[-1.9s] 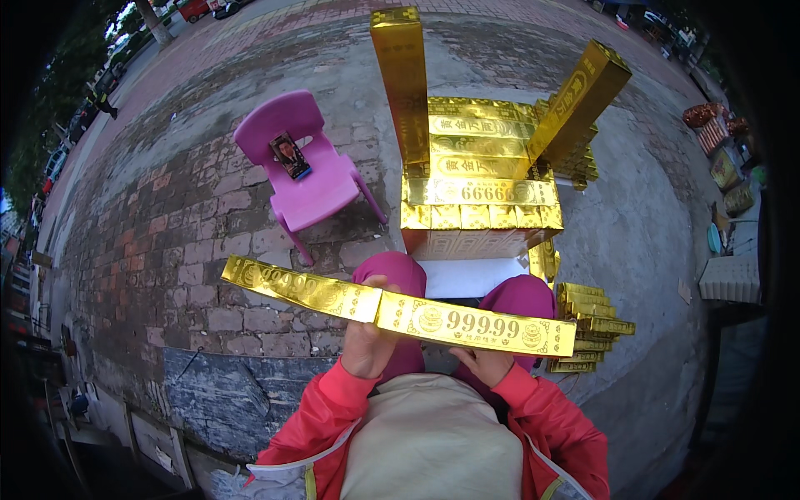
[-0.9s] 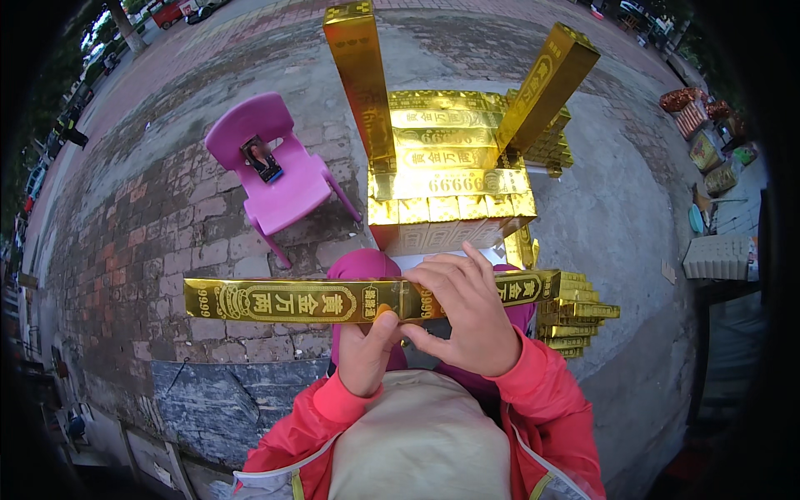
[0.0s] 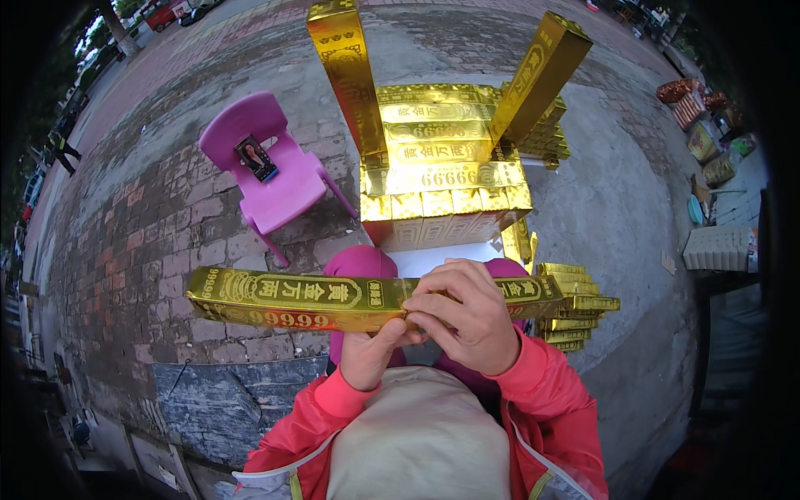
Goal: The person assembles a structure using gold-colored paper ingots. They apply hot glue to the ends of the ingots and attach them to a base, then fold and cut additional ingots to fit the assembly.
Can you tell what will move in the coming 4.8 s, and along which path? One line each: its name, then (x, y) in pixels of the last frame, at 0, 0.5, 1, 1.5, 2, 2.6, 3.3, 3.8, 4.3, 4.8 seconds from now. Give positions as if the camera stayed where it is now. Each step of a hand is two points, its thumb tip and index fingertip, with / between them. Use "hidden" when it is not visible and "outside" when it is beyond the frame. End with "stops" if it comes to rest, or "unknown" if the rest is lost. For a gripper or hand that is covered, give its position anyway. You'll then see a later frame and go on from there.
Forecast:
gold paper ingot bar: (298, 300) (291, 358) (303, 373) (293, 310) (297, 295) (292, 277) (304, 294) (300, 300) (292, 323) (306, 304)
gold paper ingot bar: (498, 296) (464, 288) (468, 287) (467, 321) (465, 325) (440, 308) (472, 311) (488, 304) (484, 305) (478, 315)
left hand: (394, 323)/(405, 301) (421, 342)/(383, 296) (422, 347)/(386, 301) (404, 346)/(389, 294) (396, 338)/(399, 298) (360, 298)/(379, 273) (380, 314)/(383, 276) (393, 325)/(384, 279) (410, 341)/(392, 295) (418, 345)/(408, 300)
right hand: (419, 319)/(418, 304) (430, 327)/(417, 288) (430, 318)/(422, 296) (441, 273)/(432, 271) (413, 305)/(418, 293) (432, 316)/(423, 280) (425, 334)/(425, 282) (438, 330)/(421, 278) (424, 334)/(419, 292) (422, 326)/(430, 293)

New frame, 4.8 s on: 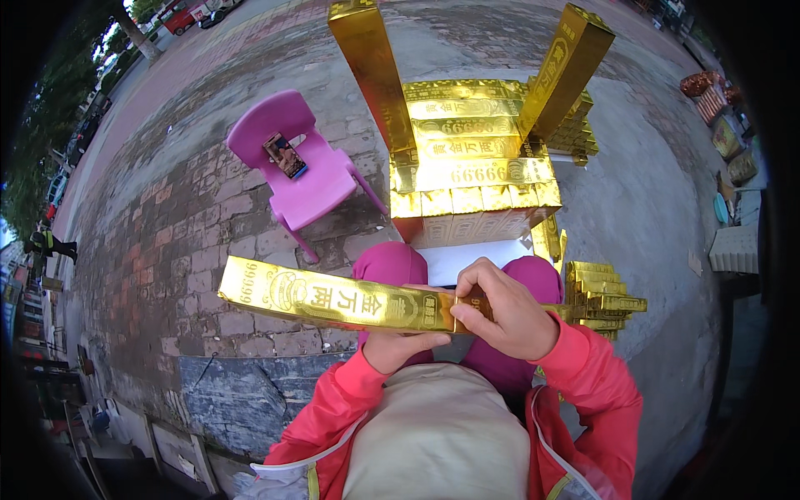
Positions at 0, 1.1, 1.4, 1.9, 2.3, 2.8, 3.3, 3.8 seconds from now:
gold paper ingot bar: (335, 300) (342, 274) (346, 267) (365, 276) (385, 291) (373, 287) (382, 276) (405, 281)
gold paper ingot bar: (506, 314) (485, 338) (491, 346) (486, 360) (500, 362) (498, 361) (489, 364) (494, 369)
flat gold paper ingot blank: (545, 239) (545, 239) (545, 239) (545, 239) (545, 239) (639, 204) (539, 208) (522, 209)
left hand: (445, 342)/(437, 297) (431, 346)/(421, 292) (432, 354)/(412, 295) (438, 365)/(421, 307) (455, 369)/(442, 321) (449, 368)/(438, 320) (446, 365)/(436, 320) (449, 369)/(453, 320)
right hand: (450, 324)/(459, 290) (440, 355)/(454, 308) (478, 360)/(493, 314) (544, 307)/(541, 308) (554, 302)/(549, 304) (617, 237)/(619, 230) (531, 233)/(535, 225) (533, 280)/(532, 279)

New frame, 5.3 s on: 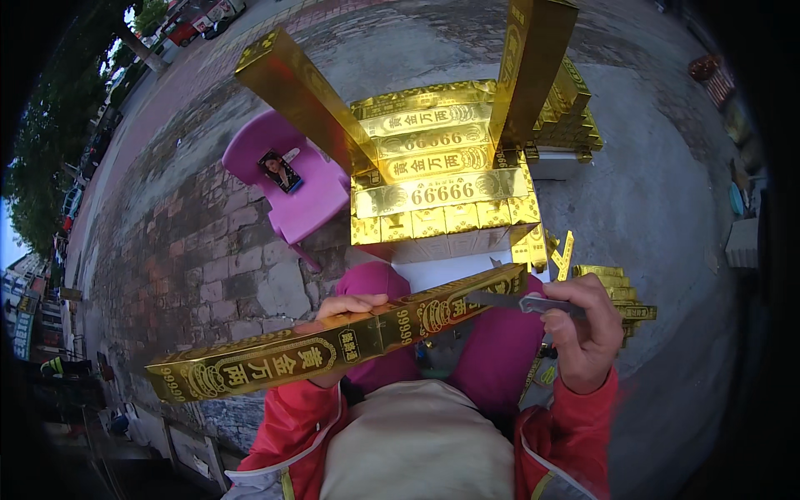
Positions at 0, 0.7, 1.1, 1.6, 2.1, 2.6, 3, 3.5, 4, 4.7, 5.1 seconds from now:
gold paper ingot bar: (269, 360) (286, 402) (287, 396) (288, 393) (279, 377) (285, 374) (277, 359) (266, 336) (275, 313) (295, 307) (358, 300)
gold paper ingot bar: (452, 301) (437, 294) (440, 293) (443, 290) (442, 285) (449, 290) (433, 283) (406, 330) (395, 342) (416, 329) (454, 322)
small metal knife: (522, 302) (416, 364) (415, 363) (406, 360) (389, 350) (391, 350) (395, 362) (594, 237) (549, 245) hidden hidden
left hand: (377, 353)/(364, 306) (357, 370)/(351, 330) (391, 366)/(353, 329) (401, 361)/(354, 325) (397, 349)/(354, 317) (403, 352)/(360, 315) (389, 340)/(351, 307) (367, 360)/(342, 311) (342, 359)/(343, 301) (353, 335)/(359, 286) (383, 420)/(405, 351)
right hand: (547, 314)/(549, 292) (439, 379)/(429, 365) (435, 377)/(422, 366) (423, 374)/(414, 363) (409, 368)/(399, 353) (411, 368)/(400, 355) (414, 374)/(402, 361) (603, 259)/(602, 241) (554, 251)/(550, 248) (530, 271)/(531, 264) (426, 346)/(444, 293)

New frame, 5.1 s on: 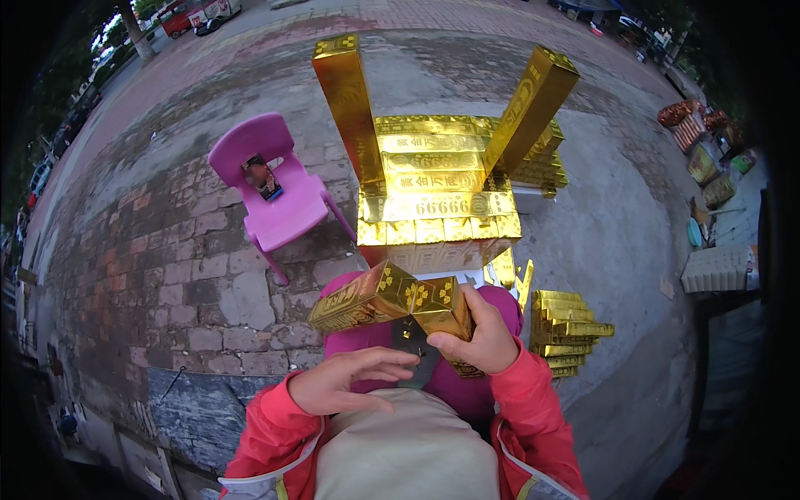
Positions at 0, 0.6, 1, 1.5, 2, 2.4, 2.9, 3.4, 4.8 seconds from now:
gold paper ingot bar: (360, 297) (395, 339) (389, 346) (392, 364) (388, 364) (331, 344) (322, 335) (335, 337) (367, 389)
gold paper ingot bar: (450, 319) (451, 339) (439, 349) (440, 363) (435, 364) (417, 374) (456, 344) (448, 342) (429, 368)
left hand: (387, 413)/(404, 347) (405, 324)/(399, 287) (392, 322)/(401, 290) (387, 332)/(402, 309) (381, 333)/(397, 311) (294, 296)/(322, 292) (281, 282)/(325, 265) (318, 292)/(357, 274) (391, 327)/(389, 325)
right hand: (426, 341)/(439, 294) (446, 331)/(433, 292) (424, 347)/(437, 307) (423, 361)/(442, 324) (417, 362)/(437, 331) (398, 384)/(415, 350) (489, 314)/(432, 304) (481, 281)/(415, 290) (421, 334)/(400, 346)

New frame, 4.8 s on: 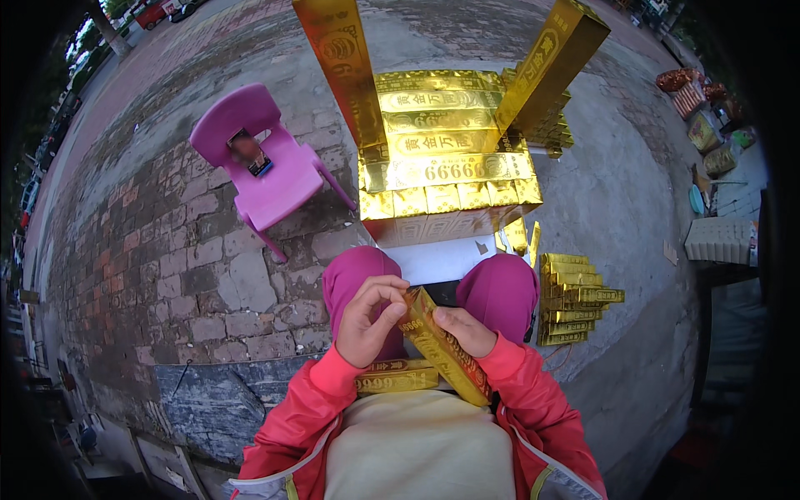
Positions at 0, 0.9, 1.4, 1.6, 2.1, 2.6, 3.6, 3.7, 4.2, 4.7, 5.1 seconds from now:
gold paper ingot bar: (445, 346) (449, 346) (458, 346) (456, 350) (457, 359) (457, 367) (452, 369) (451, 369) (448, 371) (470, 355) (469, 359)
left hand: (404, 307)/(401, 305) (404, 313)/(401, 305) (401, 308)/(392, 297) (415, 312)/(408, 300) (404, 322)/(404, 314) (400, 330)/(396, 327) (378, 320)/(376, 315) (376, 318)/(375, 314) (299, 279)/(308, 276) (231, 287)/(227, 277) (247, 283)/(248, 288)
right hand: (435, 310)/(413, 324) (441, 311)/(418, 313) (454, 295)/(424, 315) (446, 308)/(418, 320) (441, 315)/(414, 336) (436, 316)/(403, 344) (427, 309)/(390, 361) (426, 311)/(390, 361) (428, 312)/(390, 357) (466, 298)/(417, 339) (460, 302)/(414, 341)

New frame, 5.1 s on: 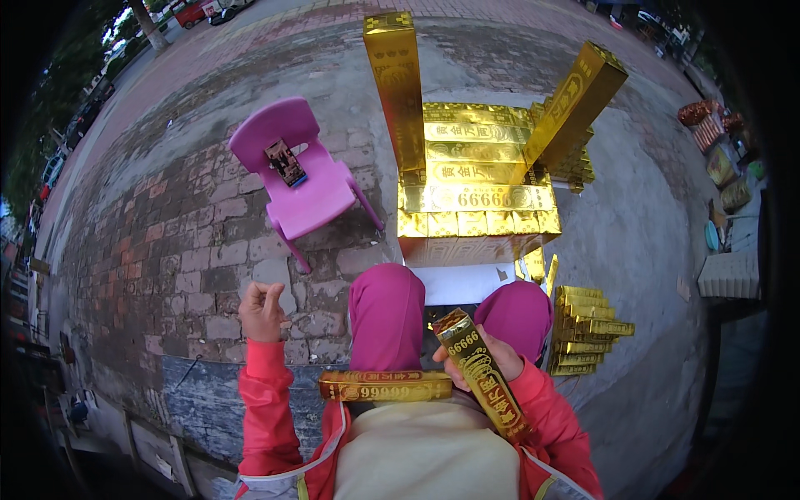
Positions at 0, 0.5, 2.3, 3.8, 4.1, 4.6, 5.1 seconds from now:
gold paper ingot bar: (385, 386) (385, 386) (400, 316) (488, 355) (491, 359) (482, 359) (388, 317)
gold paper ingot bar: (482, 375) (490, 372) (507, 371) (565, 309) (577, 301) (567, 307) (572, 288)
left hand: (276, 286)/(276, 291) (271, 278)/(271, 267) (409, 333)/(414, 290) (471, 376)/(485, 306) (489, 377)/(493, 310) (496, 367)/(480, 327) (485, 319)/(482, 279)
right hand: (480, 322)/(432, 356) (498, 314)/(449, 342) (495, 318)/(460, 337) (632, 292)/(603, 270) (650, 288)/(623, 260) (623, 292)/(612, 265) (580, 302)/(569, 261)

